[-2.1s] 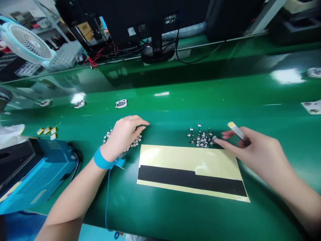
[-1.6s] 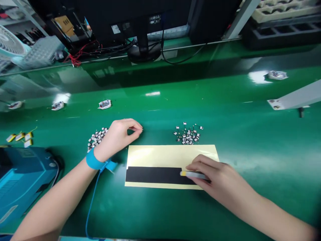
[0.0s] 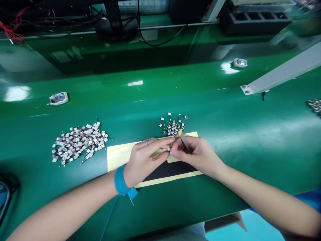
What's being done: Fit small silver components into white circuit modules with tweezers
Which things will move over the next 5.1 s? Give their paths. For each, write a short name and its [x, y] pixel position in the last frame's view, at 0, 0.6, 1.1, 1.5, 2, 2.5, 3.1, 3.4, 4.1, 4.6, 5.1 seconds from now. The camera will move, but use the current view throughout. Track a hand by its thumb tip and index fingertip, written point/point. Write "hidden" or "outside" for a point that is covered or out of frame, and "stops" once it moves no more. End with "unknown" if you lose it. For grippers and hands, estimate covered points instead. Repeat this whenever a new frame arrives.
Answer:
metal tweezers with yellow end: [185, 143] [189, 135] [205, 119] [198, 134] [169, 169] [170, 160] [192, 132] [189, 137] [183, 141] [190, 137] [183, 158]
small silver component: [169, 148] [170, 148] [189, 124] [192, 112] stops
left hand: [169, 151]/[176, 141] [171, 152]/[176, 140] [118, 127]/[120, 123] [100, 124]/[102, 122] [173, 152]/[176, 139] [173, 151]/[171, 132] [174, 155]/[178, 141] [168, 150]/[172, 138] [168, 152]/[175, 138] [172, 154]/[175, 137] [105, 136]/[106, 134]
right hand: [171, 152]/[177, 155] [172, 149]/[180, 151] [189, 128]/[197, 128] [189, 133]/[190, 134] [175, 167]/[168, 162] [171, 163]/[170, 161] [175, 142]/[184, 134] [174, 147]/[178, 148] [173, 154]/[177, 155] [174, 148]/[185, 149] [175, 156]/[177, 159]

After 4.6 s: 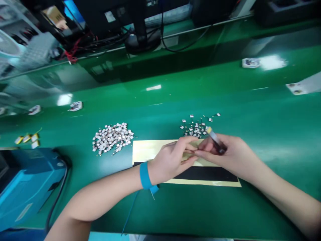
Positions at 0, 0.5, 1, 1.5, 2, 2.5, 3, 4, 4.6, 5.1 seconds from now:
metal tweezers with yellow end: [216, 140] [206, 161] [192, 170] [188, 176] [211, 152] [209, 151] [211, 142] [214, 153] [189, 181] [198, 164]
yellow sheet with black tape strips: [185, 164] [185, 164] [185, 164] [185, 164] [185, 164] [185, 164] [185, 164] [185, 164] [185, 164] [175, 175]
small silver component: hidden hidden [150, 136] [187, 148] [191, 157] [189, 157] [191, 158] hidden hidden hidden
small silver component: hidden hidden hidden hidden hidden hidden hidden hidden [174, 145] [180, 152]
left hand: [194, 156]/[198, 138] [131, 133]/[131, 132] [148, 136]/[150, 139] [190, 151]/[197, 146] [188, 160]/[193, 148] [187, 160]/[192, 150] [189, 162]/[192, 155] [129, 130]/[128, 135] [168, 142]/[171, 142] [180, 155]/[184, 138]
right hand: [197, 150]/[209, 153] [197, 159]/[199, 162] [193, 166]/[189, 164] [196, 169]/[190, 168] [194, 160]/[197, 163] [190, 160]/[195, 163] [193, 161]/[202, 158] [206, 152]/[201, 149] [199, 173]/[189, 170] [192, 170]/[192, 172]

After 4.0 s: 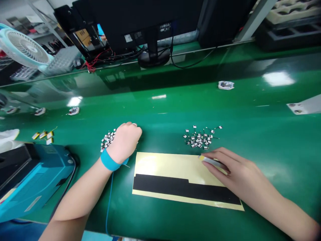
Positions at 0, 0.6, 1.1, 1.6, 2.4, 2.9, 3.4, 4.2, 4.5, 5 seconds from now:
metal tweezers with yellow end: [216, 163] [191, 190] [201, 173] [211, 162] hidden hidden [210, 171] [196, 196] [191, 196] [219, 164]
yellow sheet with black tape strips: [185, 179] [185, 179] [178, 181] [180, 186] [180, 186] [180, 186] [180, 186] [179, 182] [183, 177] [183, 177]
small silver component: hidden [177, 152] [184, 159] [189, 166] hidden hidden hidden hidden hidden hidden
small silver component: hidden hidden hidden hidden hidden hidden hidden [157, 142] [179, 153] [187, 161]
left hand: [136, 135]/[134, 140] [172, 149]/[175, 149] [183, 162]/[187, 145] [186, 169]/[185, 145] [195, 179]/[203, 162] [123, 130]/[127, 119] [133, 129]/[135, 129] [157, 144]/[166, 135] [179, 157]/[183, 146] [187, 166]/[188, 146]
right hand: [208, 162]/[203, 158] [201, 182]/[191, 178] [194, 179]/[194, 181] [191, 169]/[193, 171] unknown

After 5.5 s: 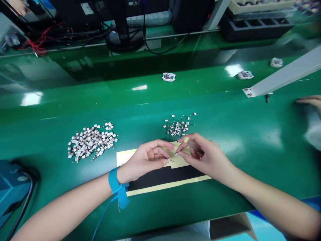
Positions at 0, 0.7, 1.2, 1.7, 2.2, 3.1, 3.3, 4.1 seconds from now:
metal tweezers with yellow end: [192, 147] [184, 150] [183, 149] [182, 146] [183, 142] [178, 168] [183, 167] [181, 147]
left hand: [170, 162]/[174, 149] [164, 161]/[168, 155] [166, 160]/[168, 154] [168, 162]/[170, 155] [169, 161]/[169, 146] [170, 163]/[175, 155] [169, 157]/[174, 153] [168, 156]/[169, 145]
right hand: [181, 153]/[179, 144] [172, 161]/[173, 162] [170, 161]/[172, 161] [170, 162]/[181, 162] [168, 157]/[175, 155] [180, 160]/[169, 159] [177, 168]/[174, 164] [171, 156]/[173, 157]

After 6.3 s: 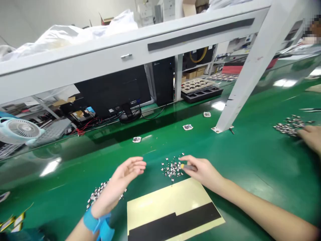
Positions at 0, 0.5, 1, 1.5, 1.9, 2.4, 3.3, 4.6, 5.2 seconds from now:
metal tweezers with yellow end: [190, 167] [197, 170] [198, 186] [199, 203] [201, 176] [197, 182] [205, 198] [195, 180] [197, 182]
white circuit module: [137, 139] [137, 138] [135, 137] [162, 170] [164, 175] stops
left hand: [142, 165]/[145, 157] [133, 144]/[137, 138] [135, 139]/[135, 138] [167, 177]/[167, 165] [171, 187]/[170, 171] [173, 192]/[172, 174] [174, 193]/[172, 175] [172, 194]/[171, 195] [172, 193]/[172, 194]
right hand: [183, 166]/[180, 163] [187, 167]/[191, 180] unknown

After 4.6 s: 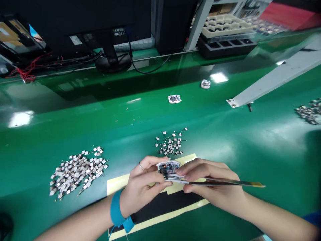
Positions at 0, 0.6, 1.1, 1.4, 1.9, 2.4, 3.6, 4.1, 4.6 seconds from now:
metal tweezers with yellow end: [216, 183] [218, 185] [212, 175] [221, 187] [221, 190] [221, 191] [223, 194] stops
white circuit module: [169, 171] [169, 171] [167, 171] [167, 173] [168, 173] [169, 175] [170, 177] stops
left hand: [168, 184]/[168, 188] [169, 184]/[169, 186] [168, 183]/[168, 180] [170, 186]/[166, 180] [170, 185]/[166, 178] [172, 188]/[167, 180] [171, 195]/[166, 176] [171, 196]/[166, 178] [173, 196]/[168, 185]
right hand: [185, 191]/[187, 184] [184, 189]/[187, 187] [185, 182]/[191, 179] [189, 189]/[191, 192] [189, 191]/[186, 193] [190, 193]/[186, 195] [190, 194]/[188, 195] [189, 195]/[192, 198] [189, 196]/[192, 199]

